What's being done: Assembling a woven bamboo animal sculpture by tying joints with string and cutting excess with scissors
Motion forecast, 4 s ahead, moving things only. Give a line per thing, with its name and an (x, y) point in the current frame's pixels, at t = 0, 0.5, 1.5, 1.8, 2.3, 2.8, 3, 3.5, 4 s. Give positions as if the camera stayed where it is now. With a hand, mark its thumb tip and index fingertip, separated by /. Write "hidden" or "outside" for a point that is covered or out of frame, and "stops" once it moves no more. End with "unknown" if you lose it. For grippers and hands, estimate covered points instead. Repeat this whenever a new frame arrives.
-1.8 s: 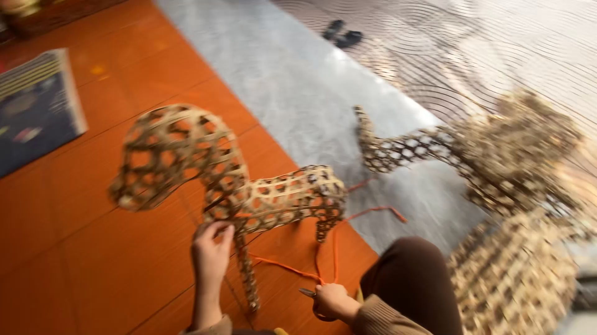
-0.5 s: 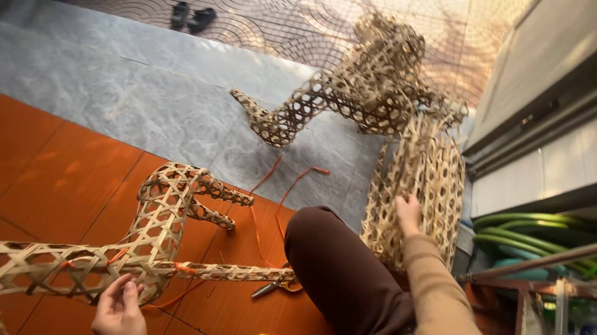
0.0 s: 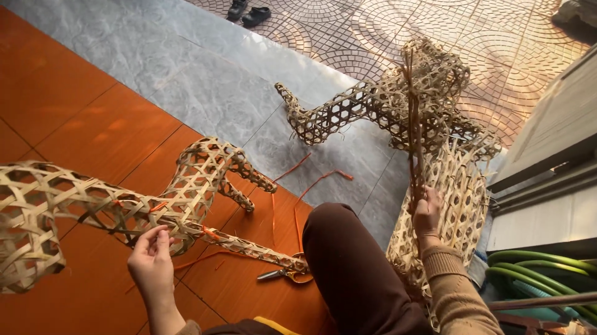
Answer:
woven bamboo horse sculpture: (159, 214) (159, 213) (161, 196) (158, 200) (155, 199) (143, 209) (149, 202) (199, 180) (236, 127)
woven bamboo leg piece: (415, 140) (375, 126) (146, 238) (138, 244) (138, 250) (122, 250) (128, 248) (179, 238) (176, 275)
woven bamboo leg piece: hidden hidden hidden hidden (235, 238) (310, 201) (311, 225) stops
left hand: (163, 232)/(166, 228) (164, 231)/(164, 226) (147, 230)/(155, 238) (129, 231)/(142, 240) (141, 233)/(145, 239) (130, 236)/(140, 240) (138, 231)/(151, 250) (181, 221)/(190, 221) (105, 257)/(106, 241)
right hand: (425, 197)/(421, 188) (378, 137)/(371, 142) (248, 205)/(243, 201) (288, 225)/(263, 217) (267, 205)/(269, 202) (375, 123)/(374, 124) (344, 120)/(369, 111) (212, 234)/(230, 218) (251, 192)/(255, 192)

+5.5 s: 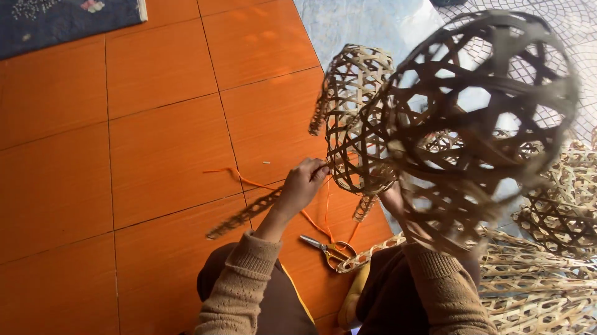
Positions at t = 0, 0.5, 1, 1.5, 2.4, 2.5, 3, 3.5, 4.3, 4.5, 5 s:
woven bamboo horse sculpture: (387, 135) (375, 135) (378, 134) (382, 125) (382, 128) (379, 124) (360, 135) (354, 133) (354, 103) (354, 110) (356, 112)
woven bamboo leg piece: (271, 198) (316, 163) (270, 187) (315, 170) (309, 188) (305, 190) (317, 188) (313, 179) (311, 180) (308, 186) (319, 192)
left hand: (329, 169)/(328, 171) (320, 170)/(312, 160) (328, 173)/(319, 172) (328, 163)/(317, 177) (326, 164)/(324, 183) (323, 166)/(320, 182) (325, 166)/(330, 173) (320, 146)/(331, 154) (313, 141)/(318, 163) (310, 148)/(312, 169) (321, 152)/(315, 171)
right hand: (374, 192)/(374, 184) (372, 201)/(370, 194) (358, 190)/(356, 185) (358, 186)/(356, 180) (354, 186)/(353, 180) (359, 189)/(356, 177) (370, 164)/(384, 128) (367, 173)/(378, 145) (393, 121)/(406, 91) (409, 74)/(412, 60) (375, 22)/(384, 28)

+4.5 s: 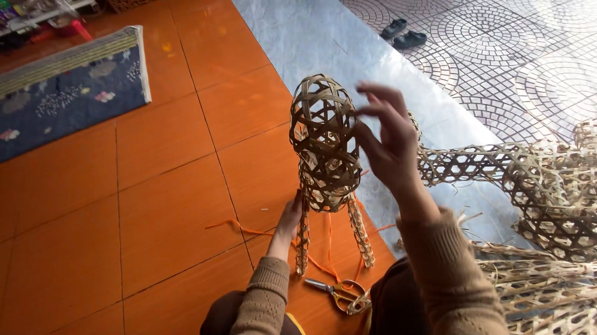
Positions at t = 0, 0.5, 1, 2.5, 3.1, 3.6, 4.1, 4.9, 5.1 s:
woven bamboo horse sculpture: (326, 154) (328, 155) (327, 163) (332, 183) (329, 179) (320, 171) (309, 165) (308, 185) (308, 185)
left hand: (300, 191)/(306, 211) (309, 194)/(308, 213) (301, 195)/(300, 212) (300, 192)/(311, 207) (298, 191)/(306, 208) (295, 192)/(304, 209) (288, 193)/(304, 204) (294, 198)/(307, 203) (294, 199)/(307, 201)
right hand: (351, 122)/(349, 112) (315, 89)/(325, 91) (376, 130)/(368, 115) (348, 216)/(349, 210) (347, 212)/(351, 214) (341, 208)/(346, 187) (338, 219)/(342, 194) (325, 208)/(342, 160) (326, 208)/(341, 162)

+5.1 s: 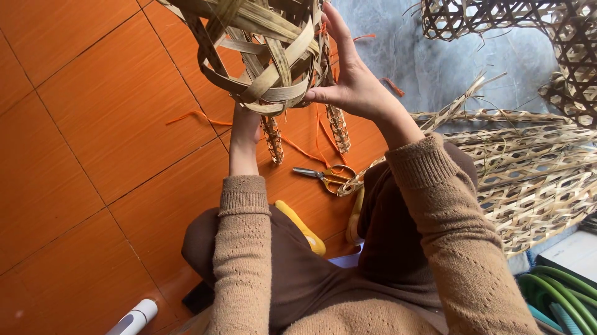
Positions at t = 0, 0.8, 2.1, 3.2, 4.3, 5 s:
woven bamboo horse sculpture: (275, 56) (231, 16) (59, 45) (195, 18) (217, 38) (247, 70)
woven bamboo leg piece: (271, 128) (246, 114) (180, 139) (270, 146) (290, 149) (292, 175)
orange plastic string: (226, 124) (226, 124) (262, 130) (248, 148) (263, 133) (293, 125)
left hand: (259, 81)/(279, 80) (228, 81)/(241, 68) (132, 84)/(127, 74) (239, 79)/(242, 78) (253, 76)/(260, 81) (270, 103)/(268, 101)
right hand: (305, 98)/(327, 7) (360, 13)/outside (291, 140)/(298, 129) (271, 94)/(268, 98) (280, 110)/(276, 110) (322, 109)/(321, 107)

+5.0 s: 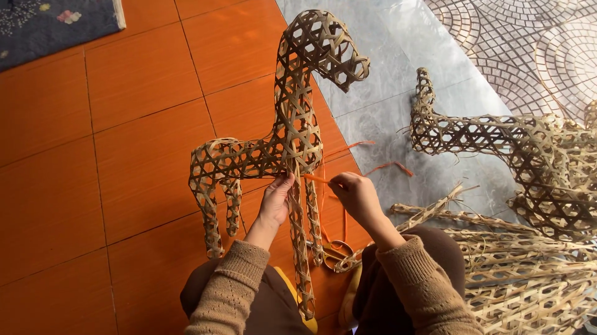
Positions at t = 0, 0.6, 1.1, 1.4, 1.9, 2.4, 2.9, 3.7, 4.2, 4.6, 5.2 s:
woven bamboo horse sculpture: (280, 149) (293, 151) (299, 152) (298, 150) (293, 150) (295, 152) (296, 150) (287, 148) (291, 158) (290, 160) (302, 159)
woven bamboo leg piece: (298, 237) (303, 237) (306, 225) (305, 222) (307, 222) (308, 224) (310, 234) (307, 241) (312, 246) stops
orange plastic string: (322, 181) (322, 181) (322, 181) (315, 182) (307, 182) (304, 181) (302, 206) (298, 198) (319, 202) (354, 156) (316, 164)
left hand: (292, 175)/(290, 173) (303, 179)/(305, 176) (300, 188)/(306, 173) (295, 184)/(297, 190) (308, 178)/(312, 188) (308, 187)/(311, 187) (313, 189)/(302, 187) (296, 182)/(294, 180) (306, 180)/(305, 192) (308, 184)/(309, 194) (306, 190)/(309, 185)
right hand: (333, 185)/(332, 184) (314, 182)/(312, 182) (317, 182)/(310, 178) (321, 185)/(314, 180) (309, 201)/(313, 195) (306, 182)/(303, 175) (308, 193)/(312, 193) (308, 185)/(310, 186) (317, 181)/(318, 182) (309, 196)/(309, 185) (314, 192)/(315, 190)

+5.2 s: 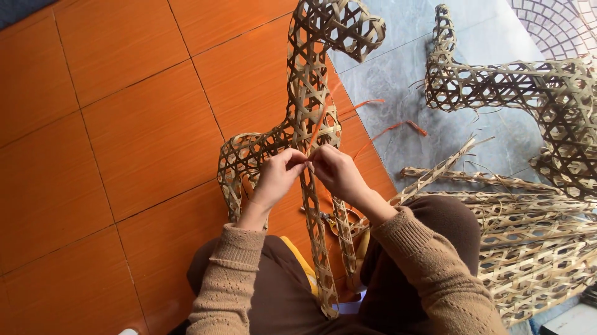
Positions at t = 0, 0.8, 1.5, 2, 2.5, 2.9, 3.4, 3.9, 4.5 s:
woven bamboo horse sculpture: (298, 130) (289, 133) (290, 132) (294, 130) (284, 140) (260, 132) (255, 133) (281, 139) (295, 134)
gold-handled scissors: (334, 219) (334, 219) (334, 219) (334, 219) (334, 219) (334, 219) (330, 205) (367, 175) (330, 169)
woven bamboo leg piece: (315, 228) (313, 234) (315, 232) (314, 233) (307, 232) (279, 220) (285, 213) (309, 230) (313, 226)
orange plastic string: (315, 135) (302, 155) (302, 158) (306, 163) (299, 160) (263, 131) (264, 127) (296, 136) (309, 137)
left hand: (305, 165)/(308, 160) (297, 163)/(297, 141) (296, 167)/(301, 162) (295, 171)/(295, 176) (289, 165)/(299, 166) (260, 143)/(267, 160) (264, 144)/(269, 158) (290, 152)/(293, 163) (308, 149)/(308, 159)
right hand: (314, 167)/(315, 165) (305, 163)/(302, 160) (302, 160)/(301, 162) (314, 150)/(316, 139) (310, 156)/(303, 141) (345, 216)/(344, 211) (353, 210)/(344, 204) (360, 170)/(364, 172) (318, 184)/(334, 165)

